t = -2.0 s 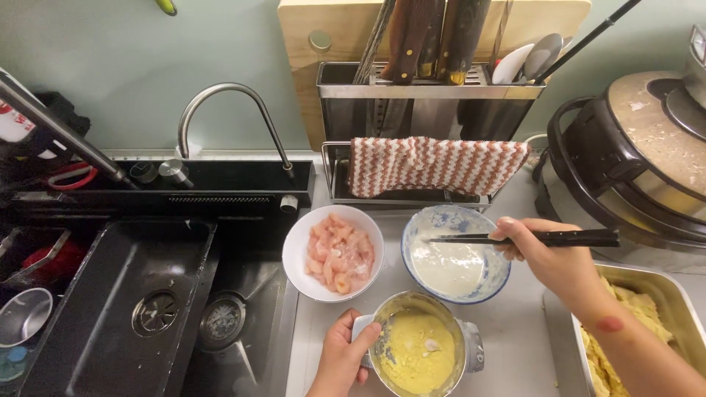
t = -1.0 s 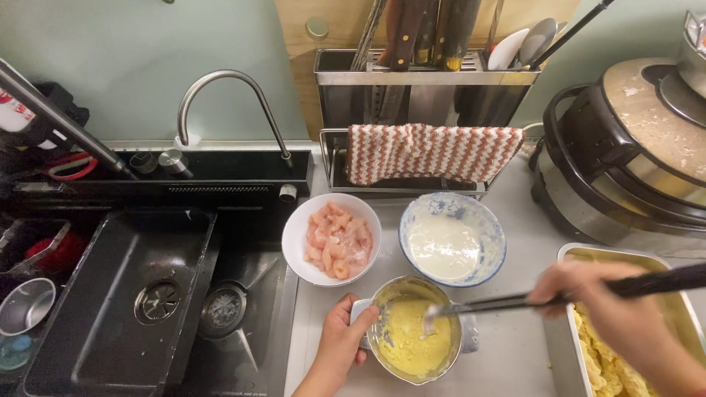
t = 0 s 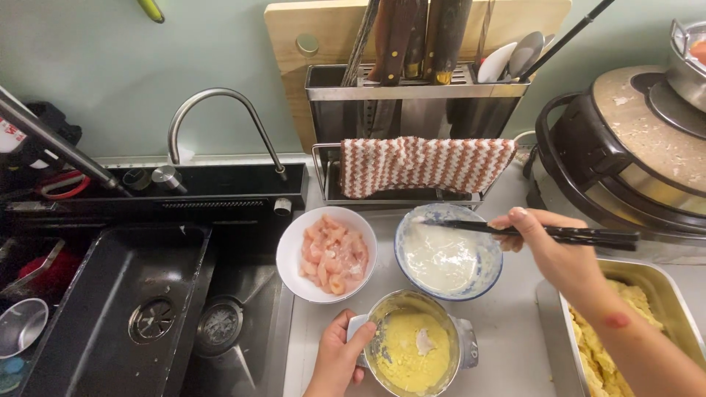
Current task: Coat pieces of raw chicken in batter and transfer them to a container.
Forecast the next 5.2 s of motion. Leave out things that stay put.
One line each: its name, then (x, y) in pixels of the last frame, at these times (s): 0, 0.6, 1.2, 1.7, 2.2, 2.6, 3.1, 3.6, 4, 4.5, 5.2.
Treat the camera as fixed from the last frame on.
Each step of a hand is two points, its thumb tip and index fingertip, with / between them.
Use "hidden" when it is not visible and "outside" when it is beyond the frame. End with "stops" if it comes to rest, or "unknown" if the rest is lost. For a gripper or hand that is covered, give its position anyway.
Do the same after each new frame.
pair of black chopsticks: (529, 232) (526, 234) (535, 233) (526, 251) (540, 247) (528, 242) (614, 250) (639, 261) (591, 307) (621, 225) (451, 182)
two-handled steel bowl of yellow crumbs: (413, 344) (413, 344) (413, 344) (413, 344) (413, 344) (411, 346) (411, 343) (394, 308) (403, 290) (422, 335) (414, 312)
coated chicken piece: (415, 225) (415, 225) (415, 225) (415, 225) (415, 225) (424, 239) (479, 227) (498, 237) (413, 294) (430, 360) hidden
left hand: (371, 325)/(368, 331) (371, 324)/(368, 330) (371, 324)/(370, 328) (372, 324)/(370, 328) (371, 324)/(368, 329) (376, 333)/(368, 329) (368, 336)/(361, 319) (353, 297)/(344, 287) (357, 272)/(353, 252) (375, 291)/(378, 271) (386, 292)/(391, 273)
right hand: (517, 214)/(497, 220) (516, 214)/(495, 223) (520, 216)/(501, 222) (505, 239)/(493, 244) (516, 247)/(507, 240) (524, 213)/(497, 237) (646, 219)/(592, 239) (657, 223)/(603, 247) (594, 274)/(554, 293) (684, 178)/(601, 221) (433, 197)/(462, 200)

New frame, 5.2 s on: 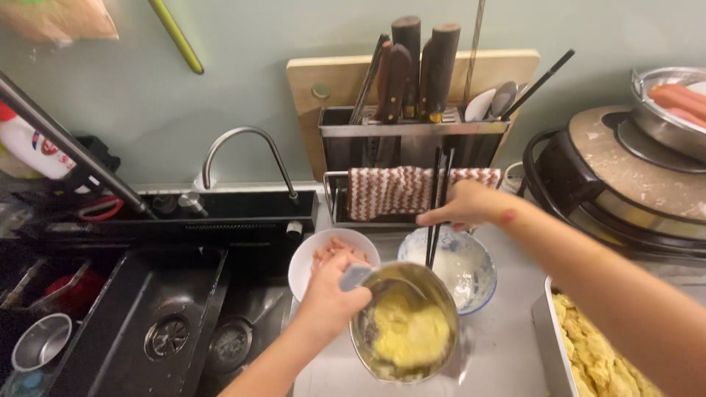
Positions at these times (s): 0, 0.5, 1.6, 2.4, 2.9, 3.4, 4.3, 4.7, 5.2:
two-handled steel bowl of yellow crumbs: (404, 322) (426, 365) outside outside outside outside (411, 392) stops
left hand: (379, 305)/(384, 287) (396, 321)/(399, 308) (396, 369)/(400, 357) (393, 371)/(397, 360) (391, 370)/(394, 358) (392, 367)/(395, 355) (387, 353)/(387, 343) stops
right hand: (423, 221)/(451, 224) (458, 384)/(406, 357) outside outside outside outside outside outside outside

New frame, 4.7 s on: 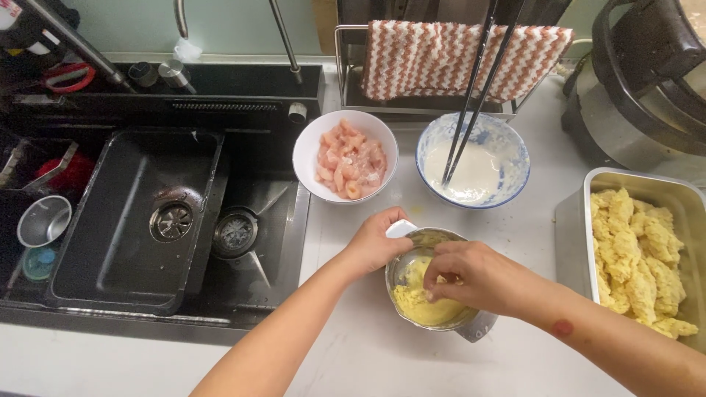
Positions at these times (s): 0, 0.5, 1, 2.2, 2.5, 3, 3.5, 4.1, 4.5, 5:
right hand: (442, 292)/(426, 283) (434, 296)/(410, 284) (440, 294)/(408, 276) (450, 310)/(422, 293) (438, 308)/(415, 291) (425, 313)/(401, 294) (423, 309)/(401, 290) (429, 249)/(415, 266) (421, 299)/(404, 284) (430, 312)/(406, 292)

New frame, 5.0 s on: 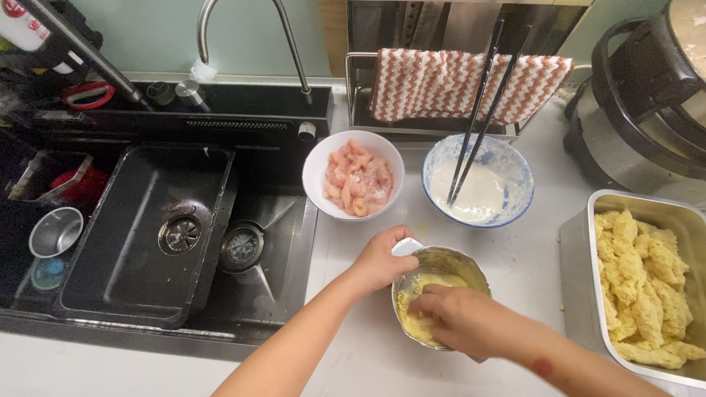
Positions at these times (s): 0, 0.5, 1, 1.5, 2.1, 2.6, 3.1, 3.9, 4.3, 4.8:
coated chicken piece: hidden hidden hidden hidden hidden hidden hidden hidden (424, 313) (441, 287)
right hand: (435, 332)/(411, 311) (432, 333)/(407, 314) (436, 329)/(411, 308) (436, 304)/(422, 289) (431, 296)/(434, 288) (430, 295)/(436, 290) (431, 326)/(410, 304) (437, 321)/(412, 306) (429, 321)/(414, 306) (437, 286)/(422, 285)

